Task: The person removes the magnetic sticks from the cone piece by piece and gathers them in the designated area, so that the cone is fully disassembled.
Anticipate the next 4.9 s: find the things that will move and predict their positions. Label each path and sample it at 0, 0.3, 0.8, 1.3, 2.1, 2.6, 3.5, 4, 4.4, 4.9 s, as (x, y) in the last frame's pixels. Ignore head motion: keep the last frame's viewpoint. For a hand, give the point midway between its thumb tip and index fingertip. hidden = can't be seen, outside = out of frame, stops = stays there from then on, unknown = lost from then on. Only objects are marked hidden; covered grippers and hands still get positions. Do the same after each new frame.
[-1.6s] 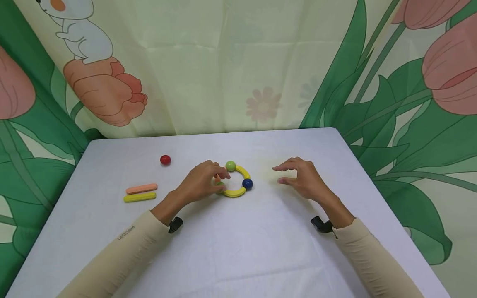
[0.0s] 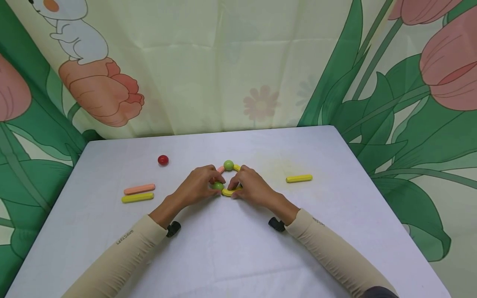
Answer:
green magnetic ball: (217, 186) (218, 186) (213, 182) (209, 176) (205, 164) (205, 159) stops
curved yellow magnetic stick: (230, 194) (230, 194) (235, 197) (241, 198) (249, 197) (251, 197) (252, 197) stops
curved pink magnetic stick: (221, 170) (220, 170) (218, 167) (218, 164) (218, 161) stops
left hand: (225, 190) (224, 190) (220, 185) (214, 179) (210, 167) (209, 162) (211, 160) (228, 167) (246, 175) (252, 179)
right hand: (232, 195) (233, 197) (238, 198) (243, 198) (250, 198) (252, 198) (252, 194) (254, 187) stops

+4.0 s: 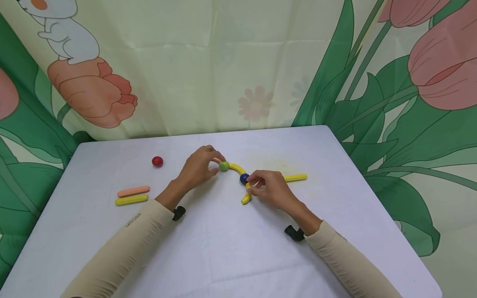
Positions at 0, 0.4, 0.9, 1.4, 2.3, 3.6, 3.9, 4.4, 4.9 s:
blue magnetic ball: (244, 179) (244, 179) (245, 178) (244, 179) (241, 182) (238, 185) (237, 186) (234, 185) (232, 186)
curved yellow magnetic stick: (248, 194) (249, 194) (248, 193) (251, 197) (276, 180) hidden hidden hidden (276, 179)
curved yellow magnetic stick: (237, 168) (237, 168) (237, 168) (237, 170) (237, 173) (234, 177) (234, 178) (237, 172) (237, 172)
left hand: (224, 167) (241, 175) (248, 179) (248, 179) (245, 183) (243, 187) (243, 187) (239, 186) (238, 186)
right hand: (249, 187) (251, 188) (249, 190) (251, 191) (275, 174) (267, 173) (261, 173) (249, 175) (241, 174)

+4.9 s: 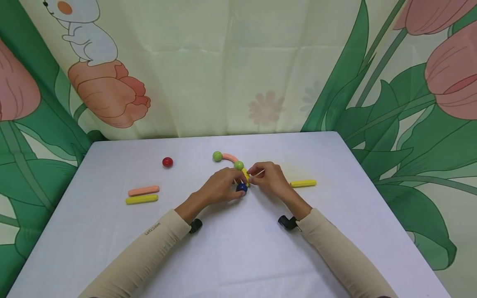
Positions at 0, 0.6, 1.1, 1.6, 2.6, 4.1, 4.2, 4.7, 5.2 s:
blue magnetic ball: (241, 189) (241, 188) (237, 190) (217, 182) (165, 167) (153, 164) (153, 164) (154, 165) hidden
left hand: (247, 189) (245, 190) (240, 191) (220, 183) (167, 169) (155, 164) (155, 164) (158, 159) (192, 155)

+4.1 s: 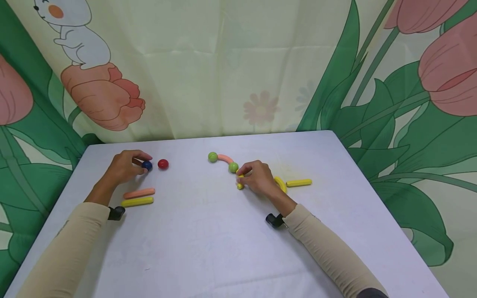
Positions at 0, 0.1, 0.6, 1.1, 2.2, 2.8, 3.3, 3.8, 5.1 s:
blue magnetic ball: (147, 166) (146, 166) (148, 168) hidden (133, 179) stops
green magnetic ball: (212, 157) (213, 157) (213, 157) (212, 157) hidden hidden hidden hidden (226, 153)
curved yellow magnetic stick: (241, 180) (241, 180) (241, 180) (241, 180) (240, 179) (240, 182) (251, 181) (266, 183) (274, 196)
left hand: (150, 166) (150, 166) (153, 161) (187, 157) (235, 169) stops
right hand: (239, 179) (239, 179) (239, 179) (239, 178) (239, 177) (239, 178) (249, 176) (264, 178) (263, 176)

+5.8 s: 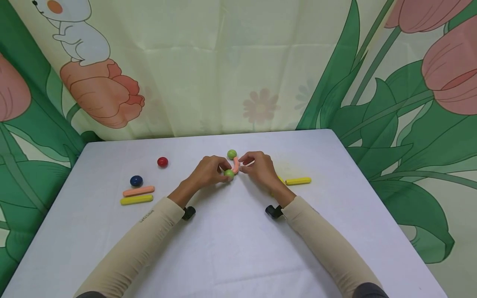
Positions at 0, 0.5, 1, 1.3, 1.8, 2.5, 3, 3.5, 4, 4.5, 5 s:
green magnetic ball: (229, 174) (230, 174) (225, 177) (214, 172) (188, 163) (153, 157) (145, 160) stops
left hand: (233, 175) (233, 177) (226, 179) (217, 173) (190, 164) (156, 159) (147, 161) (148, 163) (149, 163) (147, 160) (177, 147)

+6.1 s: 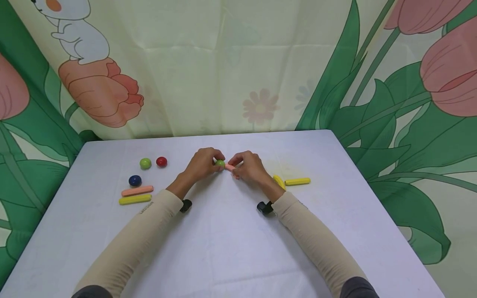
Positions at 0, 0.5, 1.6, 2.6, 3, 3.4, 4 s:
green magnetic ball: (221, 164) (220, 164) (220, 164) (219, 165) (208, 166) (185, 167) (157, 171)
curved pink magnetic stick: (233, 169) (233, 176) (260, 183) stops
left hand: (225, 164) (225, 164) (225, 164) (223, 165) (211, 166) (188, 168) (163, 173)
right hand: (232, 169) (229, 172) (255, 179) (257, 184) stops

